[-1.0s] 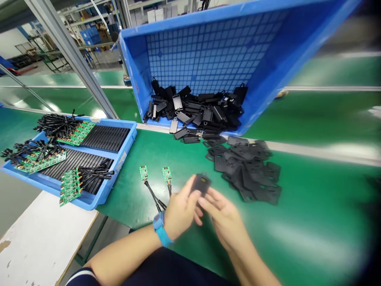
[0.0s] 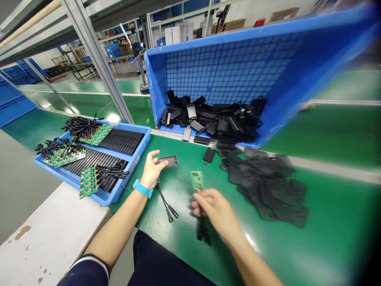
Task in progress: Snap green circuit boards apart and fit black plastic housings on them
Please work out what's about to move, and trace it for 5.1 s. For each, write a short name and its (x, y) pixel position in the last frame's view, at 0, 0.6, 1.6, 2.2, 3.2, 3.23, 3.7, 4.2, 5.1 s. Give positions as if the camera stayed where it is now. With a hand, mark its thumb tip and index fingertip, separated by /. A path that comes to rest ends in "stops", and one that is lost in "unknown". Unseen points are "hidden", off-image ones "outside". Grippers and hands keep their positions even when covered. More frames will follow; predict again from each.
small green circuit board with cables: (197, 180) (193, 189) (193, 192) (163, 174) hidden hidden hidden hidden hidden
small green circuit board with cables: (155, 176) (155, 176) (155, 176) (155, 176) (155, 176) (155, 176) (155, 176) (165, 178) (187, 182)
black plastic housing shell: (168, 161) (189, 188) (193, 192) (164, 175) (197, 191) (197, 191) (210, 198) hidden hidden
flat black plastic cover: hidden hidden hidden hidden (199, 191) (198, 190) (212, 197) hidden hidden
black plastic housing shell: (186, 134) (186, 134) (186, 134) (186, 134) (186, 134) (186, 134) (186, 134) (187, 130) (185, 179)
left hand: (168, 161)/(162, 152) (182, 180)/(190, 176) (197, 187)/(196, 183) (168, 171)/(168, 171) (199, 199)/(203, 190) (199, 199)/(203, 190) (214, 207)/(213, 191) (192, 135)/(186, 131) (177, 171)/(186, 170)
right hand: (195, 193)/(198, 197) (207, 208)/(207, 211) (204, 208)/(202, 212) (214, 170)/(211, 171) (202, 183)/(206, 187) (203, 184)/(207, 186) (220, 193)/(213, 196) (225, 197)/(225, 192) (198, 201)/(194, 200)

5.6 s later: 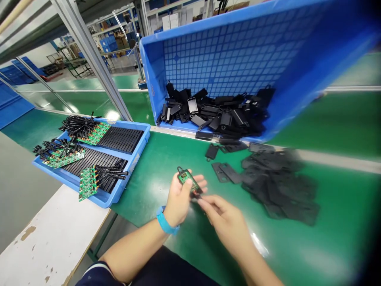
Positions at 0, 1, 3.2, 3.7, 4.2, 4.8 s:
small green circuit board with cables: (189, 182) (174, 174) hidden hidden hidden hidden
black plastic housing shell: (189, 181) (174, 173) hidden hidden hidden hidden
strip of green circuit boards with cables: (88, 183) (88, 183) (173, 194) (198, 201) stops
left hand: (191, 178)/(190, 172) (179, 172)/(179, 169) (144, 183)/(140, 171) (167, 176)/(182, 181) (162, 175)/(189, 192) (161, 177)/(187, 189)
right hand: (199, 199)/(197, 205) (221, 175)/(221, 175) (221, 199)/(206, 188) (236, 208)/(221, 206) (233, 208)/(220, 203) (228, 205)/(221, 204)

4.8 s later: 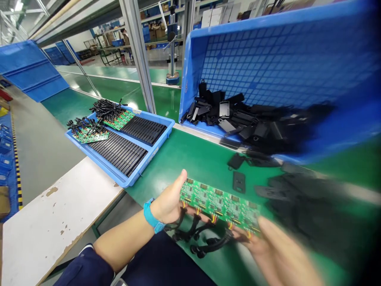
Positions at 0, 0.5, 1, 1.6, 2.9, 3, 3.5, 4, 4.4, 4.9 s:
left hand: (185, 172)/(209, 190) (209, 202)/(211, 198) (212, 208)/(214, 203) (213, 211)/(211, 205) (212, 210)/(212, 213) (212, 209)/(212, 213) (211, 209)/(209, 217) (210, 209)/(207, 218) (208, 207)/(205, 216) (210, 209)/(215, 210)
right hand: (256, 217)/(246, 215) (256, 216)/(259, 204) (260, 212)/(259, 209) (242, 206)/(243, 200) (228, 211)/(227, 205) (229, 211)/(227, 206) (226, 216)/(224, 222) (215, 206)/(212, 199) (214, 206)/(212, 204) (215, 210)/(214, 214)

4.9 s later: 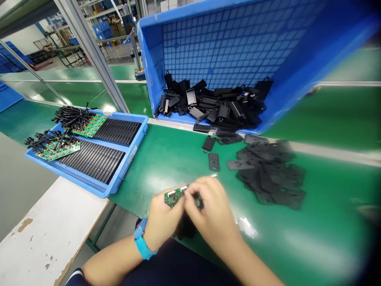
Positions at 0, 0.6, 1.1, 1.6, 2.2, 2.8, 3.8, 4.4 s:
strip of green circuit boards with cables: (186, 191) (183, 191) (184, 189) (187, 182) (183, 182) (166, 163) hidden hidden
small green circuit board with cables: hidden hidden hidden hidden hidden (206, 167) (206, 167) (210, 175)
small green circuit board with cables: hidden hidden hidden hidden hidden hidden (153, 160) (159, 168)
left hand: (186, 195)/(192, 194) (184, 193)/(189, 183) (183, 194)/(190, 183) (183, 184)/(185, 187) (177, 180)/(180, 180) (170, 165)/(168, 163) (151, 163)/(151, 159) (217, 147)/(202, 142)
right hand: (190, 194)/(189, 199) (179, 192)/(176, 187) (180, 193)/(178, 195) (228, 212)/(230, 219) (214, 180)/(210, 176) (178, 160)/(178, 166) (154, 161)/(150, 165) (212, 188)/(221, 178)

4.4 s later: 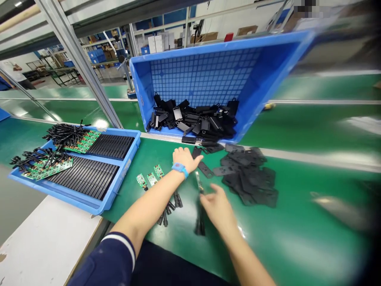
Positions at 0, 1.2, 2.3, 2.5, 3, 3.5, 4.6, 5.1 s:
small green circuit board with cables: (199, 182) (193, 188) (186, 190) (187, 191) (177, 187) (179, 175) hidden hidden
black plastic housing shell: (196, 153) (189, 187) (185, 188) (185, 189) (176, 185) (179, 177) (194, 184) (222, 193)
flat black plastic cover: (206, 170) (206, 170) (206, 170) (206, 170) (206, 170) (206, 175) (195, 183) (223, 193)
left hand: (202, 156)/(189, 153) (182, 181)/(196, 181) (188, 186)/(189, 187) (188, 187)/(189, 190) (177, 181)/(178, 183) (176, 175)/(182, 179) (197, 191)/(198, 180) (211, 191)/(207, 173)
right hand: (202, 195)/(209, 185) (204, 205)/(199, 208) (194, 207)/(194, 210) (196, 207)/(193, 210) (193, 192)/(190, 195) (209, 177)/(208, 177) (198, 183)/(207, 173) (221, 187)/(216, 189)

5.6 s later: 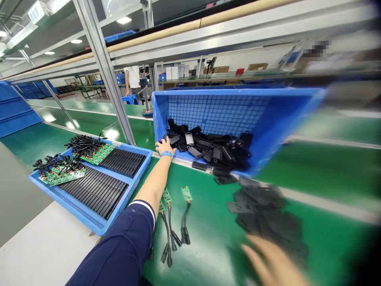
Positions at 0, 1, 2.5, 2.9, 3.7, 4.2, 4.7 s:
small green circuit board with cables: (186, 193) (211, 215) (197, 217) (200, 219) (194, 214) hidden hidden
black plastic housing shell: hidden (183, 197) (196, 216) (198, 218) (193, 215) (202, 217) (201, 218)
flat black plastic cover: hidden hidden (235, 209) (235, 209) (229, 206) (204, 216) (202, 217)
left hand: (177, 147)/(168, 137) (184, 194)/(181, 193) (196, 210)/(198, 212) (199, 216)/(198, 216) (199, 221)/(196, 220) (207, 229)/(208, 219) (207, 226)/(208, 221)

